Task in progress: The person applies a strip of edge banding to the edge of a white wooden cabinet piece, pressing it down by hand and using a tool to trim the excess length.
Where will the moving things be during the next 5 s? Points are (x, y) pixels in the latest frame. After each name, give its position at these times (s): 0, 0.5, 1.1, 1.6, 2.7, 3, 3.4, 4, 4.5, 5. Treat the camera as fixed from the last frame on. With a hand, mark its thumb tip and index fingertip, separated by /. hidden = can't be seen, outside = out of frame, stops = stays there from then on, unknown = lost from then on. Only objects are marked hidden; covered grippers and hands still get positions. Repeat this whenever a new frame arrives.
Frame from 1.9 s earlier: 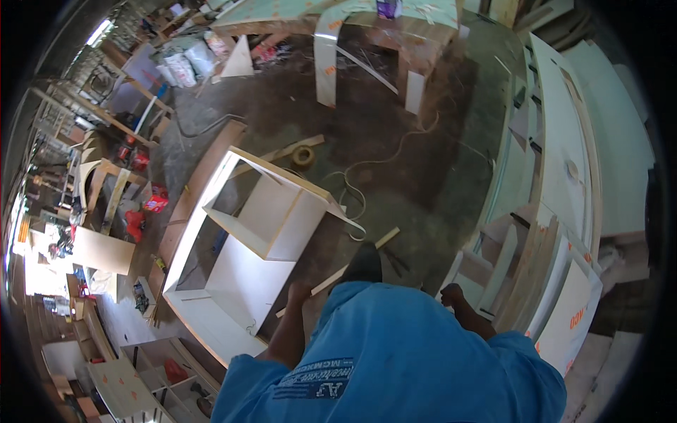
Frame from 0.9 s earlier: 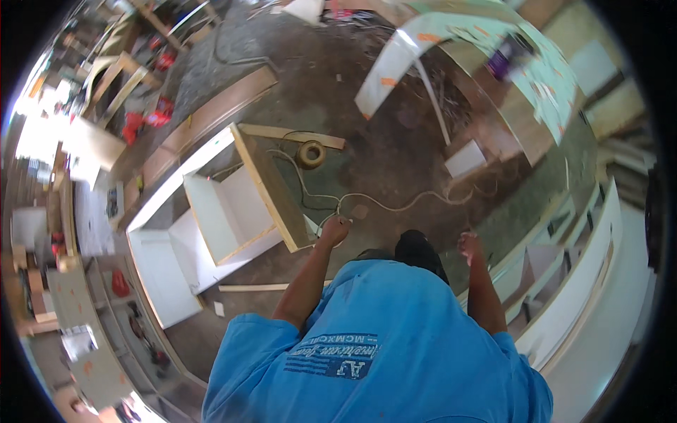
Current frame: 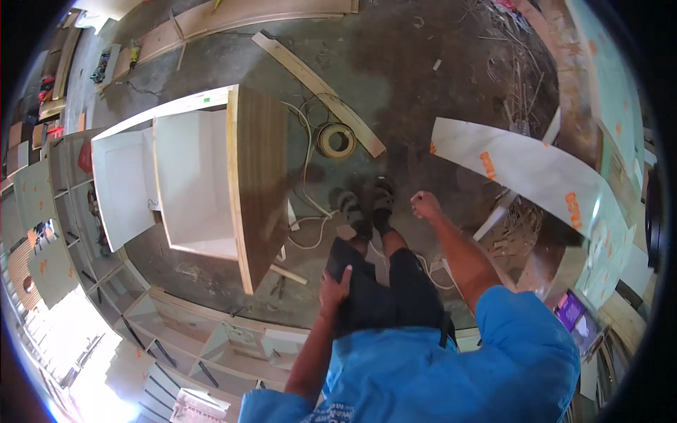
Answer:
tan wood-grain edge banding strip: (336, 141) (337, 140) (337, 139) (287, 158) (165, 282) (197, 257) (208, 217) (251, 210) (249, 214) (253, 230)
left hand: (348, 270)/(325, 268) (344, 251)/(326, 249) (347, 250)/(332, 249) (339, 203)/(313, 185) (142, 288)/(145, 252) (223, 271)/(259, 260) (289, 314)/(295, 314) (284, 312)/(289, 315) (272, 305)/(280, 310) (268, 300)/(273, 306)
right hand: (413, 199)/(412, 202) (354, 131)/(359, 131) (373, 136)/(376, 129) (314, 194)/(318, 182) (195, 298)/(200, 286) (152, 237)/(149, 227) (164, 118)/(164, 112) (245, 92)/(248, 91) (256, 101)/(261, 99) (258, 89)/(263, 89)

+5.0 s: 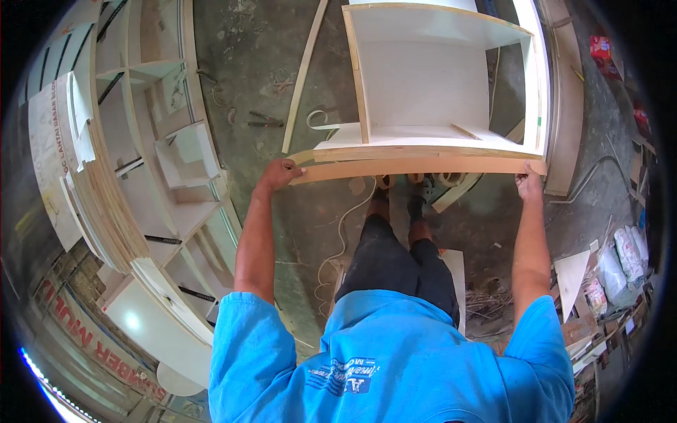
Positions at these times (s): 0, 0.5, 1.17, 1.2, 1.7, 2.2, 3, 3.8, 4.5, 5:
tan wood-grain edge banding strip: (413, 166) (416, 197) (447, 214) (447, 216) (470, 206) (462, 177) (438, 170) (445, 161) (487, 219) (495, 265)
left hand: (304, 171)/(292, 176) (408, 213)/(394, 215) (445, 229)/(424, 227) (446, 230)/(424, 229) (378, 211)/(361, 208) (356, 194)/(339, 192) (322, 190)/(304, 183) (295, 173)/(290, 167) (398, 243)/(393, 231) (482, 276)/(481, 262)
right hand: (527, 160)/(524, 160) (494, 187)/(500, 181) (450, 226)/(446, 221) (451, 227)/(447, 223) (550, 204)/(551, 203) (554, 168)/(553, 166) (555, 164)/(557, 162) (550, 167)/(551, 167) (558, 219)/(566, 210) (498, 279)/(497, 265)

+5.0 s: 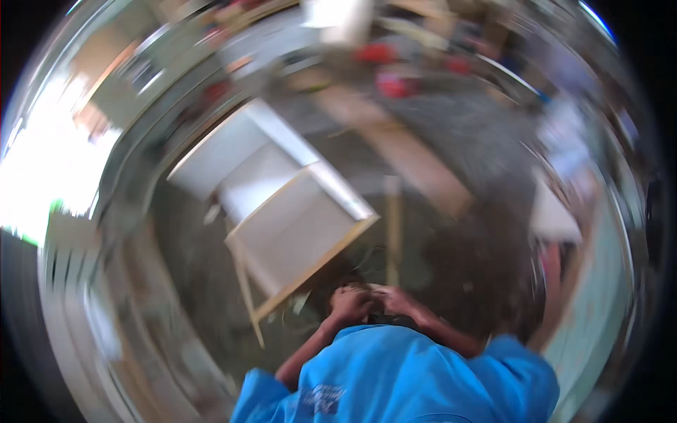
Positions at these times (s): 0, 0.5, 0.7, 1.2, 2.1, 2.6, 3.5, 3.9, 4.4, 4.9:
tan wood-grain edge banding strip: (368, 293) (369, 305) (388, 309) (411, 364) (380, 403) outside (273, 418) (271, 409) (368, 350) (372, 352)
left hand: (370, 306)/(365, 301) (363, 302)/(367, 296) (368, 311)/(373, 306) (410, 359)/(407, 350) (400, 405)/(406, 401) outside outside (263, 419)/(266, 422) (302, 376)/(301, 380) (327, 363)/(323, 367)
right hand: (373, 296)/(370, 292) (399, 305)/(404, 300) (405, 337)/(410, 336) (387, 398)/(386, 398) (300, 323)/(299, 321) (267, 354)/(267, 350) (337, 380)/(342, 378) (358, 397)/(362, 394) (380, 369)/(380, 367) (405, 390)/(407, 389)

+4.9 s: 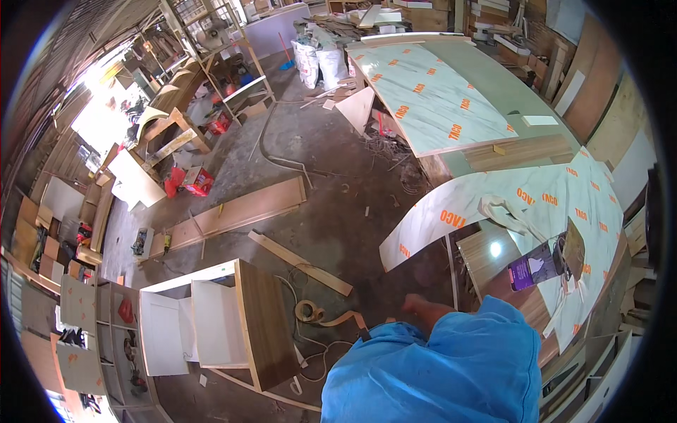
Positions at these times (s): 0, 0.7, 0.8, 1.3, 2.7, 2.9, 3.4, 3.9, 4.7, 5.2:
tan wood-grain edge banding strip: (336, 319) (334, 324) (334, 325) (365, 406) outside outside outside (349, 405) (279, 307) (274, 304)
left hand: (321, 360)/(324, 366) (341, 395)/(348, 398) (351, 403)/(357, 406) (372, 416)/(378, 416) outside outside outside (357, 418)/(359, 420) (284, 322)/(289, 326) (281, 288)/(285, 299)
right hand: (404, 308)/(407, 306) (380, 305)/(383, 305) (376, 304)/(380, 306) (384, 309)/(385, 306) (317, 368)/(320, 368) (348, 355)/(351, 354) (410, 324)/(410, 320) (402, 301)/(402, 299) (417, 241)/(420, 236) (374, 224)/(378, 224)

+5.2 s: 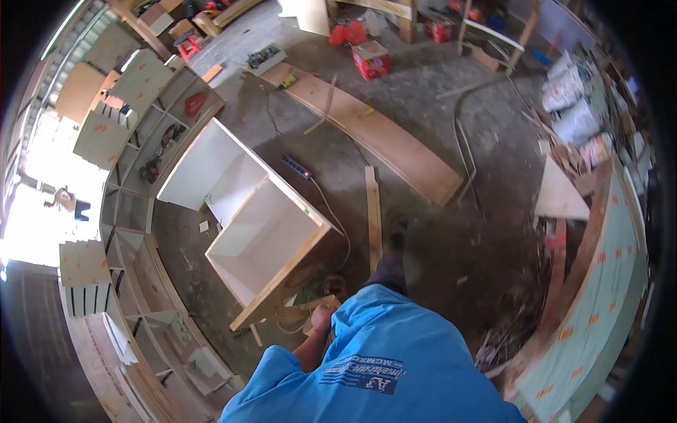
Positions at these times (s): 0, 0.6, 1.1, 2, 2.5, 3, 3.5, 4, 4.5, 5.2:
tan wood-grain edge banding strip: (314, 307) (339, 248) (362, 204) (294, 84) (253, 93) (243, 101) (242, 95) (251, 102) (286, 93) (367, 131)
utility knife: hidden hidden hidden hidden (171, 69) (171, 69) (180, 68) (188, 68) (205, 95) (263, 121)
left hand: (335, 304)/(327, 310) (357, 233)/(351, 243) (369, 181)/(367, 190) (289, 88)/(291, 95) (250, 96)/(252, 102) (244, 99)/(246, 102) (246, 85)/(249, 88) (262, 87)/(267, 89) (296, 84)/(303, 87) (400, 116)/(401, 115)
right hand: (448, 334)/(450, 336) (477, 176)/(476, 180) (466, 144)/(466, 151) (365, 68)/(366, 71) (277, 57)/(278, 58) (199, 70)/(200, 71) (182, 78)/(185, 76) (192, 75)/(192, 74) (208, 107)/(209, 108) (271, 157)/(279, 158)

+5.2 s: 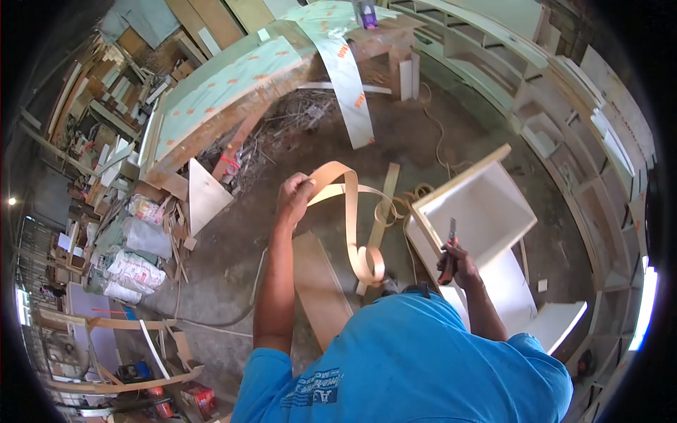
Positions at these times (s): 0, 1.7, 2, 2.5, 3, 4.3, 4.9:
tan wood-grain edge banding strip: (346, 188) (309, 35) (317, 42) stops
utility knife: (449, 255) (310, 12) (310, 26) (304, 36) (305, 39) (309, 40) hidden
left hand: (312, 181)/(310, 189) (305, 49)/(305, 53) (310, 56)/(309, 60) (312, 58)/(310, 60) (310, 57)/(306, 59) (309, 60)/(307, 59) (312, 61)/(309, 65)
right hand: (450, 246)/(443, 248) (312, 18)/(314, 20) (314, 34)/(318, 38) (316, 50)/(319, 51) (316, 55)/(317, 54) (324, 54)/(323, 54) (312, 50)/(311, 50)

